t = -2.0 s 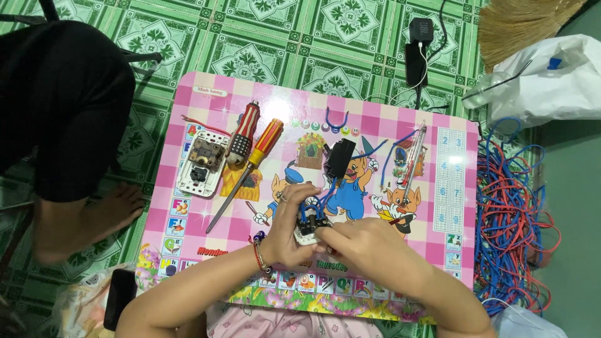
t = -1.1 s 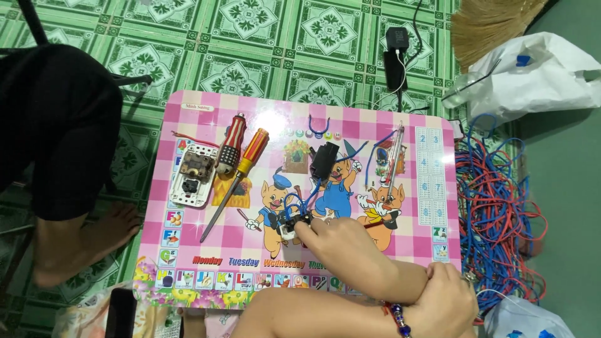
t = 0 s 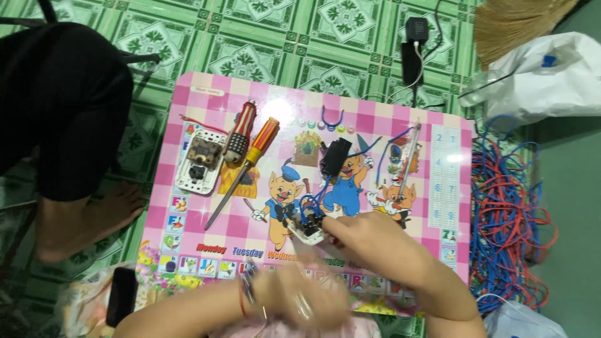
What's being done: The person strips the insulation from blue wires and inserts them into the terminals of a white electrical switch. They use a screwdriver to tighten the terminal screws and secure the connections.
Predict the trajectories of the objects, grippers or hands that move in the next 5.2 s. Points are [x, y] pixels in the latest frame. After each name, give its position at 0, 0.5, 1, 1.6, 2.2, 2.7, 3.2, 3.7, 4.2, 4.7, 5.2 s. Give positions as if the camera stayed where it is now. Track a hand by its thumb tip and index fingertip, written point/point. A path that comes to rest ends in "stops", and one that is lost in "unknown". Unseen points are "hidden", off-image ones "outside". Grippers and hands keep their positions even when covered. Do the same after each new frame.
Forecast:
white electrical switch with blue wires: [309, 225] [315, 226] [313, 229] [315, 230] [317, 230] [319, 232] [317, 232] [317, 232] [309, 229] [304, 220] [295, 209]
clear-handled screwdriver with red shaft: [300, 302] [438, 230] [373, 236] [372, 227] [367, 227] [367, 232] [370, 244] [373, 233] [406, 210] [436, 189] [463, 170]
left hand: [347, 299]/[330, 286] [326, 236]/[325, 211] [325, 235]/[322, 215] [322, 248]/[320, 220] [323, 238]/[321, 221] [324, 242]/[323, 222] [322, 232]/[325, 222] [325, 242]/[325, 222] [316, 245]/[316, 223] [316, 232]/[310, 212] [313, 221]/[297, 200]
right hand: [338, 246]/[337, 233] [405, 242]/[420, 212] [370, 256]/[386, 239] [369, 242]/[384, 217] [366, 242]/[380, 224] [368, 242]/[373, 231] [361, 260]/[364, 253] [376, 256]/[397, 249] [369, 331]/[364, 337] [337, 330]/[331, 327] [486, 154]/[511, 142]

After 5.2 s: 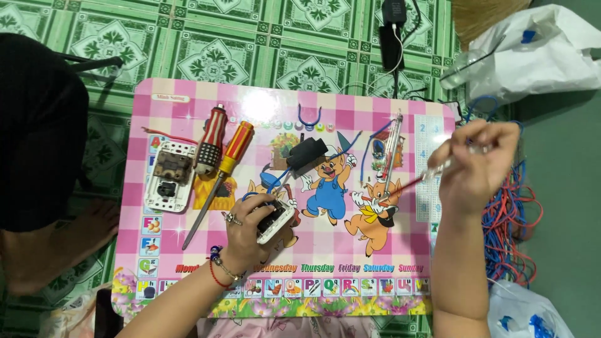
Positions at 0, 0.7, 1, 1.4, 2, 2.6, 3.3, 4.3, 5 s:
white electrical switch with blue wires: [271, 218] [278, 222] [279, 210] [285, 219] [292, 220] [294, 225] [291, 222] [285, 225] [291, 225]
clear-handled screwdriver with red shaft: [439, 169] [446, 121] [445, 128] [443, 116] [444, 138] [377, 183] [378, 185] [299, 232] [296, 226]
black electrical module with blue wires: [306, 155] [289, 145] [289, 137] [291, 139] [294, 141] [294, 144] [292, 143] [288, 142] [294, 147]
left hand: [292, 228]/[273, 209] [297, 230]/[283, 204] [294, 219]/[280, 188] [299, 231]/[301, 209] [297, 222]/[281, 184] [301, 230]/[290, 191] [301, 230]/[287, 189] stops
right hand: [461, 152]/[485, 139] [467, 122]/[459, 120] [482, 130]/[458, 126] [442, 121]/[454, 105] [443, 144]/[450, 121] [382, 190]/[373, 176] [372, 184]/[365, 174] [294, 231]/[288, 230] [293, 228]/[288, 228]

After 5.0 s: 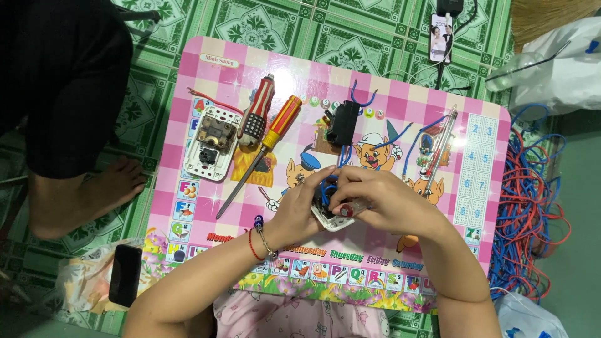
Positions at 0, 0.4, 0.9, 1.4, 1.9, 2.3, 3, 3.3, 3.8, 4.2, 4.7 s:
clear-handled screwdriver with red shaft: [345, 209] [340, 208] [339, 210] [337, 210] [338, 216] [336, 213] [337, 206] [337, 218] stops
left hand: [341, 217]/[331, 167] [341, 218]/[330, 167] [341, 217]/[334, 169] [341, 218]/[335, 171] [343, 220]/[337, 176] [344, 219]/[335, 175] [333, 218]/[334, 175] [339, 222]/[338, 177] stops
right hand: [340, 211]/[336, 210] [342, 213]/[336, 210] [343, 213]/[340, 213] [341, 214]/[340, 212] [344, 224]/[338, 216] [342, 221]/[334, 214] [335, 220]/[335, 214] [343, 225]/[334, 217] [346, 231]/[340, 224] [347, 225]/[340, 221] [350, 224]/[337, 221]

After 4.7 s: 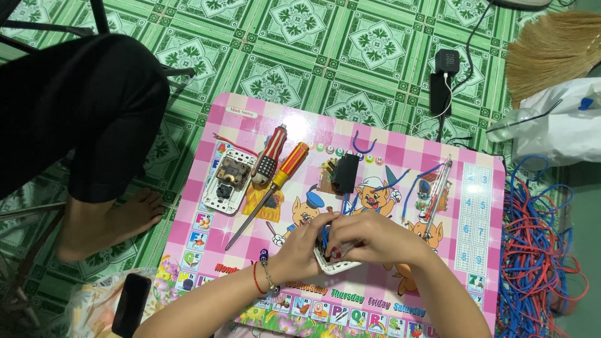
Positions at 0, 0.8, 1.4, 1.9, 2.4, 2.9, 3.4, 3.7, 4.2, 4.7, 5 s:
clear-handled screwdriver with red shaft: [338, 252] [339, 251] [338, 247] [346, 253] [341, 253] [342, 249] [339, 250] [350, 235] [385, 297] [381, 279] [380, 272]
right hand: [348, 257]/[334, 253] [343, 258]/[334, 253] [337, 260]/[332, 254] [347, 262]/[335, 255] [348, 259]/[336, 253] [349, 257]/[337, 254] [345, 260]/[340, 252] [348, 243]/[338, 234] [395, 317]/[406, 300] [393, 304]/[401, 290] [387, 285]/[402, 277]

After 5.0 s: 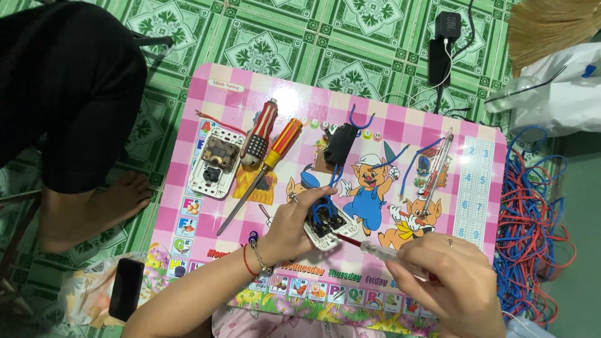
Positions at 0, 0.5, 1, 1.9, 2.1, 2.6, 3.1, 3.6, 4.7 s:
clear-handled screwdriver with red shaft: [380, 253] [379, 253] [375, 252] [380, 258] [375, 257] [373, 255] [373, 254] [377, 258] [365, 260]
right hand: [387, 265]/[404, 258] [383, 264]/[399, 257] [378, 261]/[396, 249] [380, 276]/[399, 263] [374, 268]/[404, 261] [367, 265]/[396, 259] [367, 264]/[396, 258] [376, 268]/[385, 274] [366, 279]/[371, 270]

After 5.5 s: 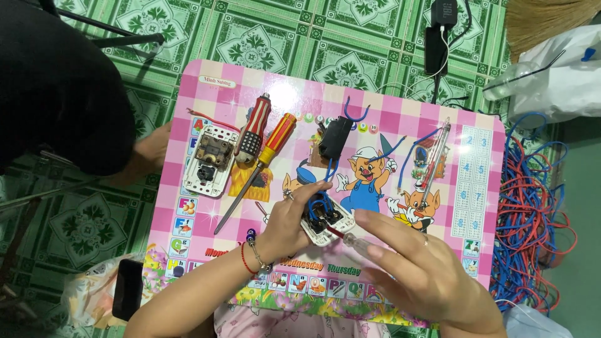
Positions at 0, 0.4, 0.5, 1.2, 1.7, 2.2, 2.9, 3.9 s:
right hand: [363, 267]/[371, 249] [359, 266]/[371, 250] [362, 268]/[368, 253] [369, 259]/[377, 240] [375, 278]/[376, 265] [373, 282]/[392, 275] [379, 293]/[369, 265] [368, 268]/[385, 258]

